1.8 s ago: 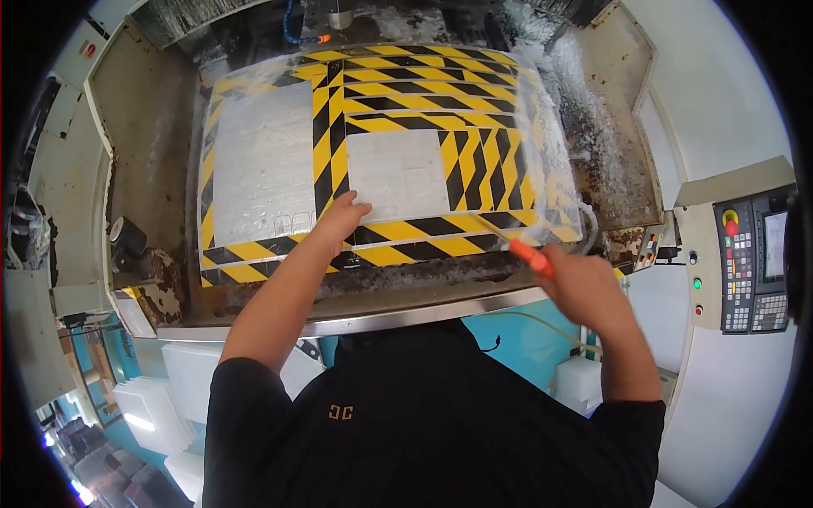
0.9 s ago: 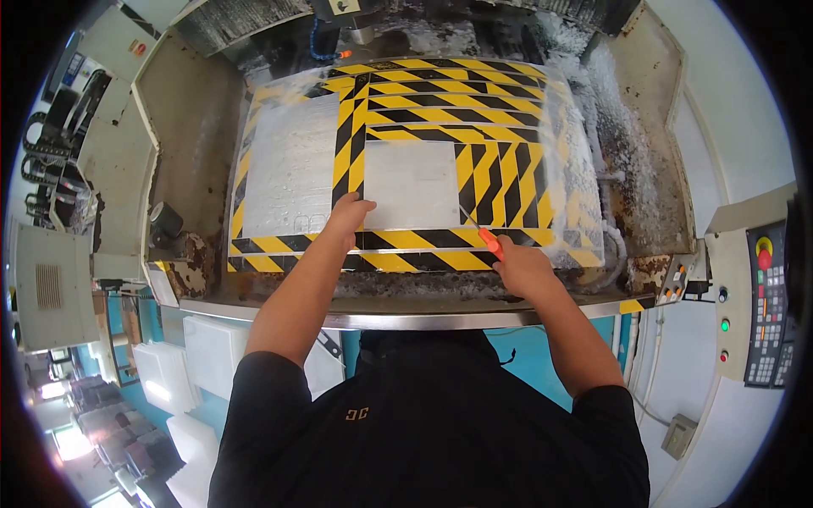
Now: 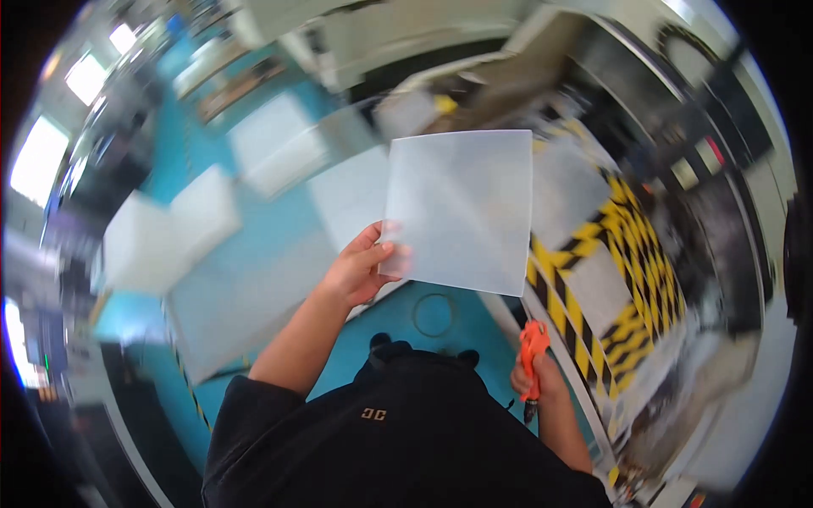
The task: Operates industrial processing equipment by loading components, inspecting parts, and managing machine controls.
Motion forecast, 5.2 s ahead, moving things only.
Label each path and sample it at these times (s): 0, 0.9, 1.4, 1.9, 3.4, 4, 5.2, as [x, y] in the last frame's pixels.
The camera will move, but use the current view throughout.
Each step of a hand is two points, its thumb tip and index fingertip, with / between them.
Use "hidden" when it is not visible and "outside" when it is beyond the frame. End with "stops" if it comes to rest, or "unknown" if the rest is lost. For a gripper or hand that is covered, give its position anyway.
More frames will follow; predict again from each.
orange air blow gun: [533, 343] [489, 344] [461, 384] [595, 350] [610, 443] stops
translucent square plastic sheet: [459, 210] [212, 203] [205, 205] stops
translucent square plastic sheet: [353, 197] [353, 197] [353, 197] [355, 195] [509, 175] [602, 291] [601, 289]
left hand: [390, 241]/[396, 223] [211, 230]/[197, 216] [363, 244]/[372, 234] [340, 225]/[319, 233] [448, 179]/[459, 178] [571, 268]/[583, 260] [560, 272]/[581, 266]
right hand: [543, 356]/[521, 360] [488, 354]/[485, 355] [448, 401]/[466, 397] [591, 365]/[598, 373] [663, 382]/[671, 382] [606, 325]/[606, 326] [601, 326]/[605, 330]

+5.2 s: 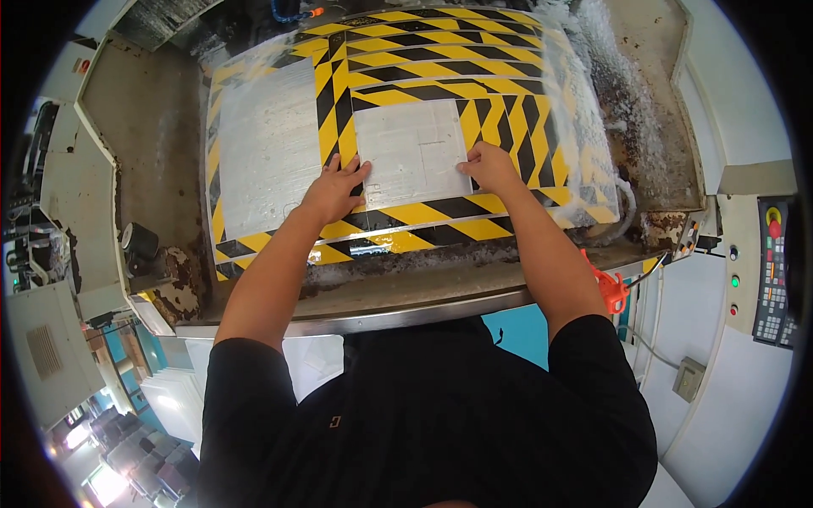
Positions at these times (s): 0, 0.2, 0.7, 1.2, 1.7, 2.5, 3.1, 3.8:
translucent square plastic sheet: [410, 152] [412, 154] [410, 153] [408, 152] [374, 193] hidden hidden hidden
right hand: [463, 168]/[474, 161] [464, 169]/[475, 160] [669, 190]/[667, 171] [673, 219]/[692, 228] [494, 298]/[498, 297] [393, 446]/[395, 434] [378, 505]/[374, 499] outside

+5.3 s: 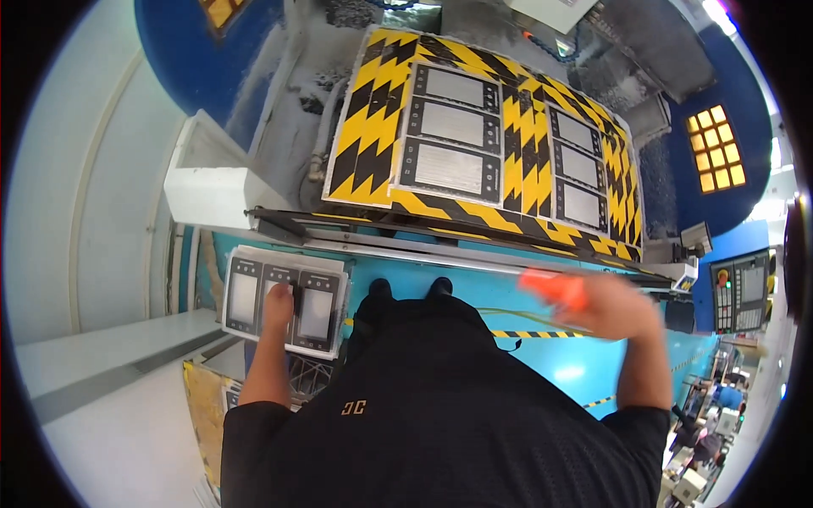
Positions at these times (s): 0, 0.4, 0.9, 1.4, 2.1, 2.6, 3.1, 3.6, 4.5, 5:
orange air blow gun: [554, 288] [581, 228] [605, 210] [594, 179] [542, 110] [501, 149] [541, 261] [618, 225] [692, 256] [667, 291]
left hand: [291, 293]/[289, 283] [293, 315]/[283, 293] [294, 312]/[280, 296] [294, 310]/[281, 299] [294, 307]/[281, 296] [302, 307]/[288, 294] [398, 168]/[397, 165] [404, 165]/[399, 166] [404, 161]/[401, 165] [415, 187]/[409, 171]
right hand: [551, 327]/[560, 304] [599, 265]/[615, 239] [614, 246]/[629, 227] [601, 210]/[616, 194] [536, 134]/[550, 129] [510, 179]/[524, 165] [552, 281]/[568, 266] [609, 254]/[620, 243] [697, 279]/[707, 263] [662, 316]/[674, 309]

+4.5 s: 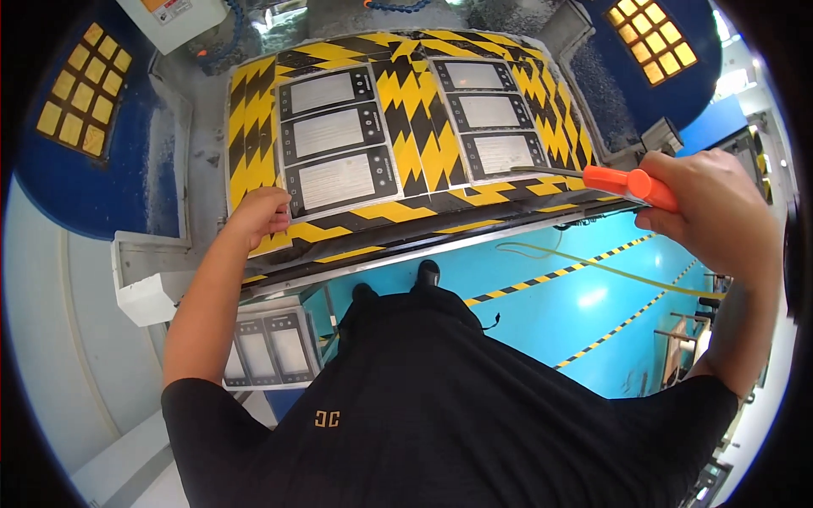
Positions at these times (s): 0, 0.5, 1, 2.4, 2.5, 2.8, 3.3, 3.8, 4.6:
orange air blow gun: [626, 185] [623, 222] [538, 136] [519, 75] [519, 76] [569, 107] [531, 105] [619, 223] [495, 201]
left hand: [282, 198]/[285, 200] [292, 225]/[286, 208] [258, 234]/[245, 229] [248, 243]/[240, 229] [248, 242]/[240, 228] [247, 244]/[239, 228] [245, 248]/[240, 233] [236, 249]/[235, 232] [287, 204]/[273, 194]
right hand: [647, 214]/[657, 184] [627, 253]/[641, 239] [549, 159]/[559, 147] [526, 97]/[536, 90] [527, 94]/[538, 88] [573, 123]/[582, 117] [535, 124]/[545, 121] [624, 243]/[637, 229] [526, 186]/[533, 167]

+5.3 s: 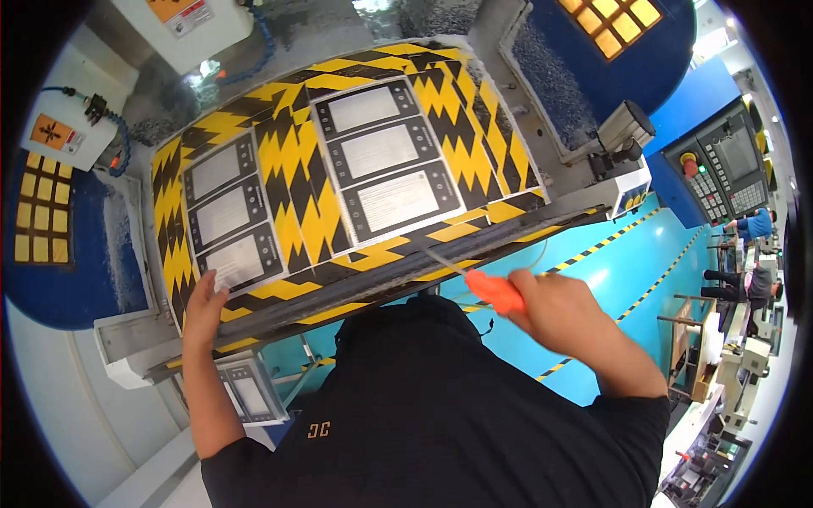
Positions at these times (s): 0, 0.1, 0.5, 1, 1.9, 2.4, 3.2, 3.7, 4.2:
orange air blow gun: [494, 291] [536, 276] [538, 140] [553, 180] [560, 228] [564, 205] [434, 204] [323, 201] [313, 248]
sheet printed with three black frames: [379, 151] [379, 151] [379, 151] [379, 151] [379, 153] [375, 151] [230, 210] stops
left hand: [224, 291]/[213, 271] [240, 289]/[229, 268] [338, 227]/[331, 216] [347, 216]/[342, 212] [351, 225]/[338, 229] [344, 224]/[342, 234] [204, 276]/[204, 265] [213, 286]/[209, 285] [210, 282]/[209, 287]
right hand: [512, 313]/[523, 285] [545, 298]/[562, 276] [543, 166]/[553, 151] [568, 202]/[572, 184] [572, 246]/[574, 222] [574, 226]/[579, 202] [437, 240]/[451, 208] [334, 226]/[351, 203] [333, 262]/[341, 244]

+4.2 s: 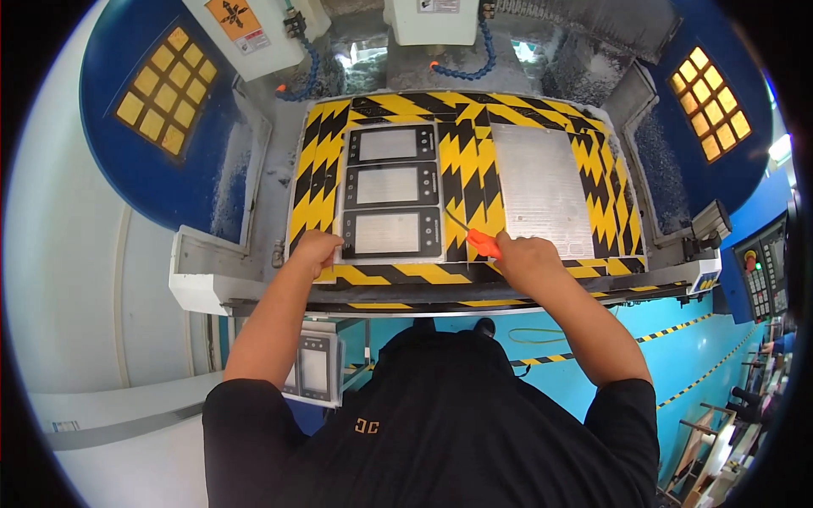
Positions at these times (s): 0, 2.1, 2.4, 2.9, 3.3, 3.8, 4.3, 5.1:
orange air blow gun: [484, 244] [423, 388] [364, 451] [414, 442] [496, 318] [397, 172] [461, 321] [575, 287]
sheet printed with three black frames: [389, 185] [287, 464] [294, 459] [282, 461] [282, 461] [282, 461] hidden hidden
left hand: [343, 241]/[340, 245] [320, 501]/[313, 500] [334, 490]/[329, 490] [340, 390]/[336, 378] [339, 372]/[313, 358] [352, 389]/[314, 367] [351, 391]/[314, 368] [344, 391]/[309, 368]
right hand: [499, 261]/[510, 249] [435, 402]/[428, 384] [373, 465]/[365, 444] [417, 455]/[424, 431] [475, 363]/[492, 333] [403, 192]/[425, 182] [490, 331]/[492, 311] [597, 304]/[610, 286]

